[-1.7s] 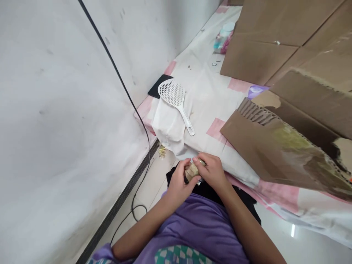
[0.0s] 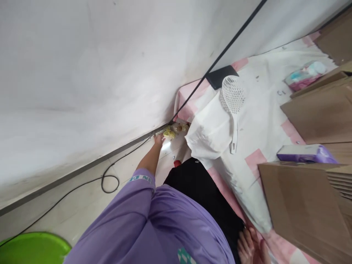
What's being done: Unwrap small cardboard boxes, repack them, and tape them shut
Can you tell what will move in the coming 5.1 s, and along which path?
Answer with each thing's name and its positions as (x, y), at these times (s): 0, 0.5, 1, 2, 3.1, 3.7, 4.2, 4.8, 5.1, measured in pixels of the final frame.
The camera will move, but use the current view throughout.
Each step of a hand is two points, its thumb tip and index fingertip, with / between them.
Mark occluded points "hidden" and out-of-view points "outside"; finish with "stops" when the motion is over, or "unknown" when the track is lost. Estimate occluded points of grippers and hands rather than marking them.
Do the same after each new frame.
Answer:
small cardboard box with torn flap: (311, 205) (311, 205) (315, 206) (284, 179) (313, 206) outside outside outside outside
left hand: (165, 132)/(164, 132) (174, 149)/(173, 155) outside outside/(339, 167) outside outside outside/(339, 254) (350, 240)/(322, 242) (312, 205)/(292, 210)
right hand: (262, 239)/(251, 231) outside/(265, 263) outside outside outside outside outside outside outside

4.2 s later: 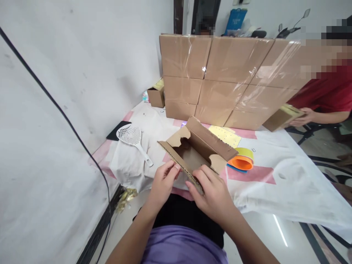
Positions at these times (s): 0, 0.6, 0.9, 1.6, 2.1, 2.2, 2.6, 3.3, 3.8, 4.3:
small cardboard box with torn flap: (195, 153) (189, 150) (178, 154) (190, 165) (189, 164) (189, 164) (192, 161) (189, 165) stops
orange tape dispenser with yellow roll: (241, 160) (241, 160) (241, 160) (241, 160) (241, 160) (241, 160) (241, 160) (246, 182) (265, 190) (257, 166)
left hand: (179, 165)/(176, 176) (175, 166)/(173, 176) (163, 164)/(161, 174) (183, 156)/(182, 142) (183, 150)/(193, 144) (183, 147)/(189, 139) (188, 151)/(190, 143) (243, 199)/(239, 205) (234, 211)/(227, 223) (165, 172)/(167, 167)
right hand: (190, 181)/(192, 183) (179, 168)/(182, 176) (184, 167)/(183, 163) (176, 203)/(192, 160) (206, 201)/(208, 185) (238, 187)/(236, 180) (236, 162)/(236, 161) (259, 193)/(240, 192) (318, 194)/(280, 184) (282, 158)/(252, 155)

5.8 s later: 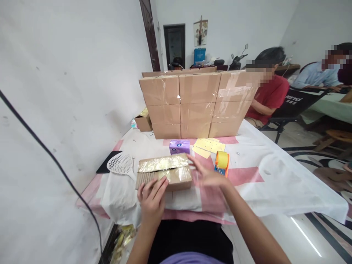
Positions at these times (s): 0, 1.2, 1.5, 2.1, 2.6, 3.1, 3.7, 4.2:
small cardboard box with torn flap: (164, 173) (178, 169) (181, 169) (176, 172) (168, 174) (170, 173) (169, 177) (168, 184)
left hand: (162, 189)/(170, 180) (175, 174)/(171, 165) (175, 169)/(172, 164) (174, 169)/(169, 171) (159, 161)/(155, 163) (163, 168)/(163, 171) (170, 181)/(165, 172) (170, 204)/(162, 215)
right hand: (188, 181)/(186, 155) (187, 188)/(198, 158) (188, 185)/(194, 162) (191, 183)/(192, 158) (174, 176)/(173, 157) (175, 169)/(175, 155) (174, 171)/(172, 162) (181, 147)/(184, 133)

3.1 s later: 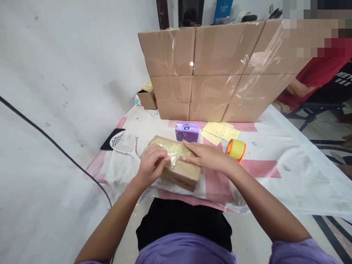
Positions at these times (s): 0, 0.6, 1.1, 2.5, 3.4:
small cardboard box with torn flap: (175, 163) (174, 166) (172, 177) (166, 186) (170, 175)
purple tissue pack: (187, 132) (187, 132) (187, 132) (167, 174) hidden
left hand: (168, 158)/(167, 161) (175, 172)/(169, 161) (173, 200)/(163, 212) (157, 215)/(159, 224) (160, 157)/(163, 155)
right hand: (182, 160)/(182, 142) (180, 161)/(178, 150) (190, 133)/(194, 117) (169, 183)/(164, 162) (180, 154)/(171, 149)

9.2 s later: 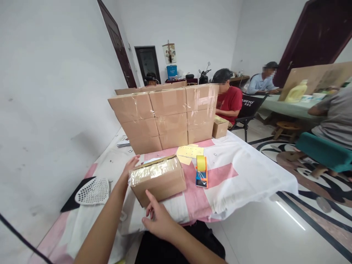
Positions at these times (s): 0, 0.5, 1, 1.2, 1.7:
left hand: (138, 157)/(138, 158) (156, 190)/(155, 180) (152, 192)/(156, 179) (157, 185)/(160, 171) (138, 155)/(141, 154)
right hand: (145, 223)/(147, 193) (174, 181)/(169, 168) (178, 196)/(169, 199) (177, 199)/(171, 199) (183, 200)/(176, 200)

